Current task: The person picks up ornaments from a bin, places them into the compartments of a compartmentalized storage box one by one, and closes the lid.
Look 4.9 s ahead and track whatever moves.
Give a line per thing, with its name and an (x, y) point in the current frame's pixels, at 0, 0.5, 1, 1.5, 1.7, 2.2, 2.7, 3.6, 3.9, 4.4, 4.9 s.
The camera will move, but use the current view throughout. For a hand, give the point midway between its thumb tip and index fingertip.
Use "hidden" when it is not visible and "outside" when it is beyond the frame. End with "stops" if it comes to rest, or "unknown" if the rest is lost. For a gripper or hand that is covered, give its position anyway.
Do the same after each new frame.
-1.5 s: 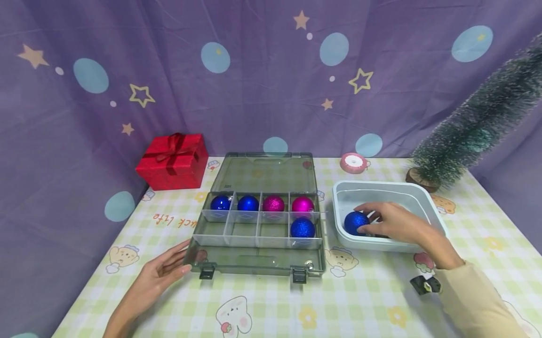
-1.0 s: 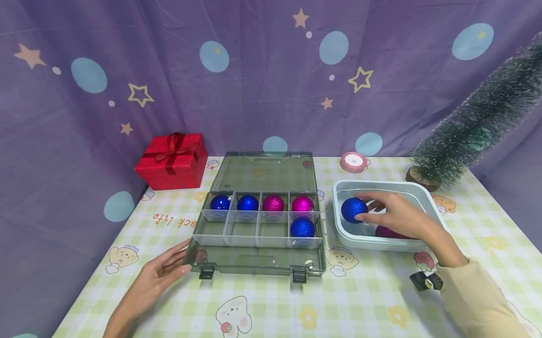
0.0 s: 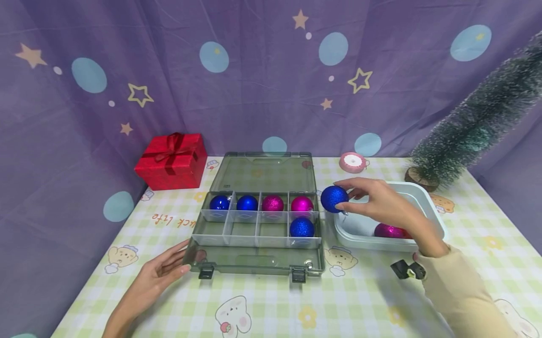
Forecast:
blue glitter ball ornament: (335, 199) (314, 201) (299, 203) (286, 208) (280, 210) (272, 220) (275, 229) stops
right hand: (330, 197) (311, 199) (294, 201) (279, 206) (274, 208) (267, 212) (280, 210) (340, 208) (363, 215) (378, 224) (377, 227)

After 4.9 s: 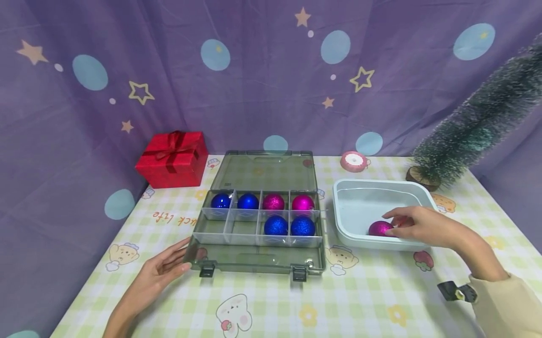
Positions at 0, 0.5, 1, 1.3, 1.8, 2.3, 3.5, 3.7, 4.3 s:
magenta glitter ball ornament: (381, 230) (375, 229) (371, 227) (368, 219) (361, 206) (348, 200) (303, 201) (294, 203) (272, 205)
right hand: (379, 227) (370, 229) (365, 225) (364, 216) (356, 203) (344, 197) (299, 198) (289, 200) (267, 203)

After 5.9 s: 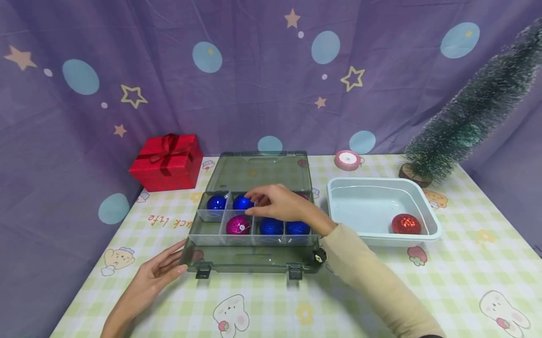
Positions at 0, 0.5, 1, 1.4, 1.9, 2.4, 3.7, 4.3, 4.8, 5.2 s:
red sparkly ball ornament: (406, 225) (406, 225) (406, 225) (406, 225) (406, 225) (406, 225) (404, 224) (391, 223) (378, 215) (369, 205)
right hand: (239, 205) (275, 201) (317, 199) (347, 201) (385, 208) (393, 211) (396, 217) (384, 223) (371, 212) (363, 203)

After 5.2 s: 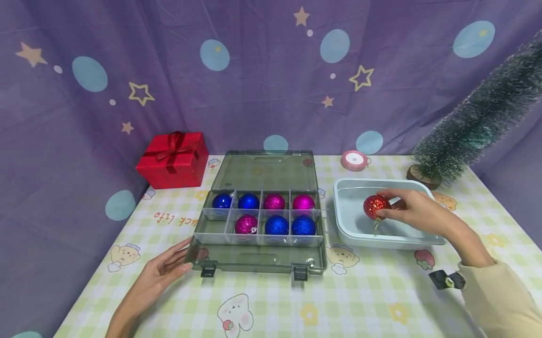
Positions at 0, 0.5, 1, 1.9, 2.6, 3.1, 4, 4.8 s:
red sparkly ball ornament: (377, 207) (364, 199) (345, 194) (300, 193) (269, 197) (252, 198) (223, 206) (213, 208)
right hand: (370, 205) (358, 197) (339, 193) (294, 192) (261, 197) (244, 196) (214, 204) (203, 207)

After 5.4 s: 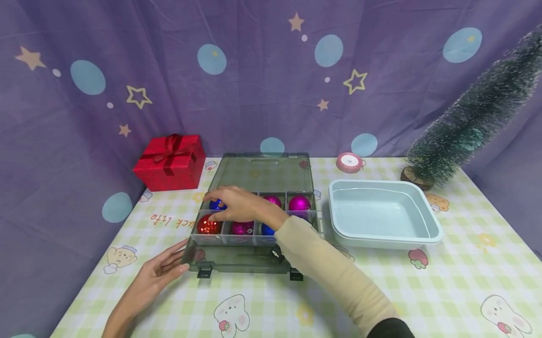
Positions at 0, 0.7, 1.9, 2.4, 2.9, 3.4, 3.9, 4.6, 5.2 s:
translucent grey storage box lid: (262, 174) (262, 174) (262, 174) (262, 174) (262, 174) (263, 173) (263, 173) (263, 164) (260, 156)
left hand: (182, 250) (182, 251) (191, 166) (192, 159) (194, 160) (198, 163) (200, 164) (193, 158) (184, 155)
right hand: (200, 210) (232, 190) (302, 151) (304, 150) (302, 151) (294, 156) (293, 155) (299, 149) (303, 145)

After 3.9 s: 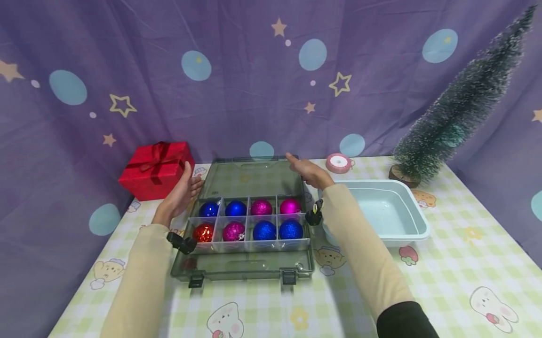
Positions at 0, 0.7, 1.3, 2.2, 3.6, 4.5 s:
translucent grey storage box lid: (253, 177) (252, 168) (249, 160) (243, 168) (242, 217) (246, 232)
left hand: (188, 170) (181, 165) (172, 162) (161, 176) (163, 229) (175, 251)
right hand: (283, 158) (288, 152) (292, 147) (302, 164) (304, 220) (302, 245)

